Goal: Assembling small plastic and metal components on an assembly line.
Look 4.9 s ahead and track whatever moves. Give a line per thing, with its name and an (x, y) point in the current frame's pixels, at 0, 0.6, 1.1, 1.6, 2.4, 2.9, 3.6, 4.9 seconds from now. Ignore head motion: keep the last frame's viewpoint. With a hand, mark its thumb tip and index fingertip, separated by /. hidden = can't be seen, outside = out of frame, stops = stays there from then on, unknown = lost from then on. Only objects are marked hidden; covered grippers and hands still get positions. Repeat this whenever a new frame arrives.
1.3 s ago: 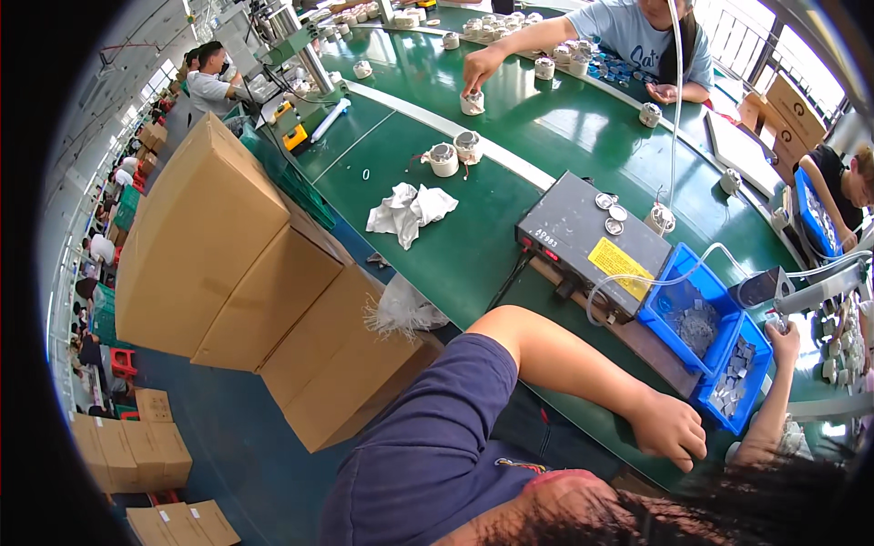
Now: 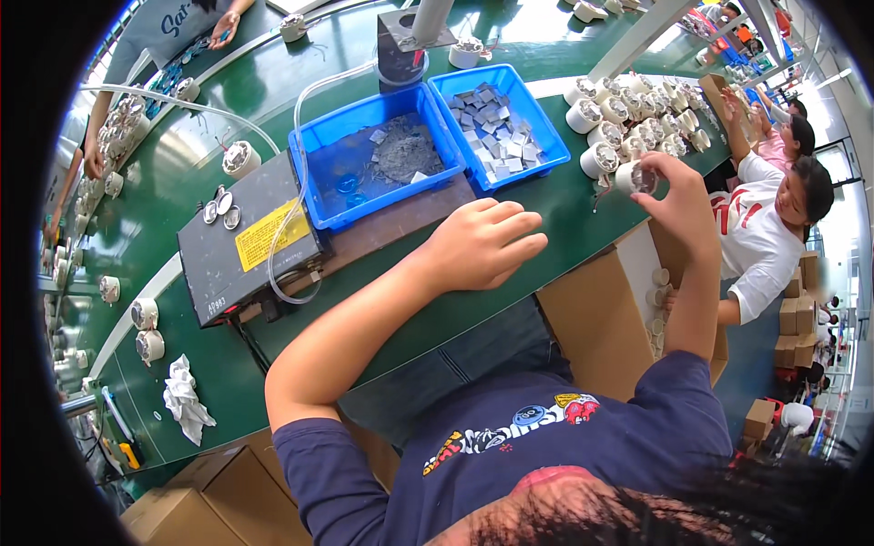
white cylindrical plastic housing with wires: (635, 177) (477, 146) (431, 118) (427, 90) (410, 87) (386, 91) (460, 133) (468, 147)
left hand: (519, 254)/(541, 239) (485, 169)/(473, 112) (455, 139)/(417, 92) (444, 112)/(406, 70) (428, 106)/(392, 66) (406, 105)/(368, 71) (472, 164)/(443, 104) (476, 165)/(474, 119)
right hand: (637, 194)/(644, 166) (485, 167)/(485, 120) (458, 98)/(447, 84) (460, 101)/(453, 57) (478, 116)/(446, 53) (496, 109)/(426, 55) (491, 143)/(485, 135) (486, 135)/(486, 121)

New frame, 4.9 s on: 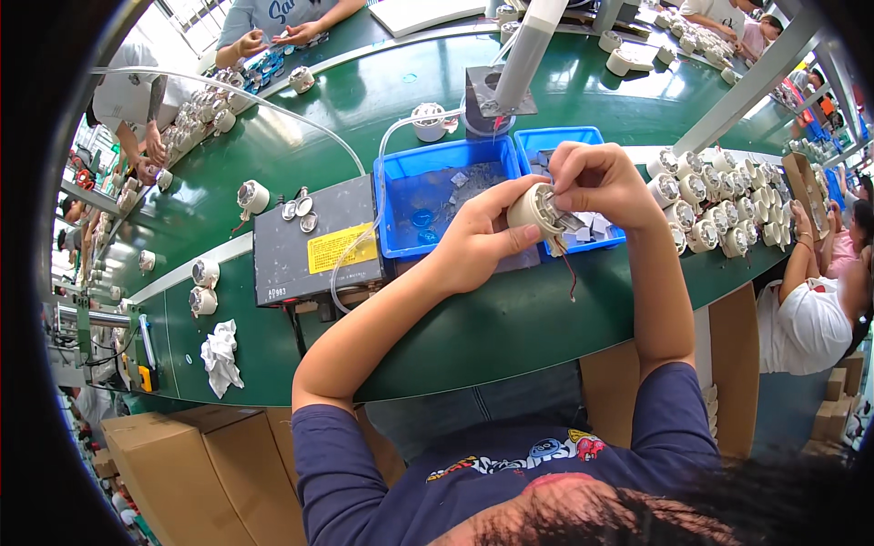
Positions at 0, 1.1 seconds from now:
left hand: (541, 232)/(549, 183) (535, 225)/(531, 171)
right hand: (557, 204)/(559, 189) (541, 178)/(530, 155)

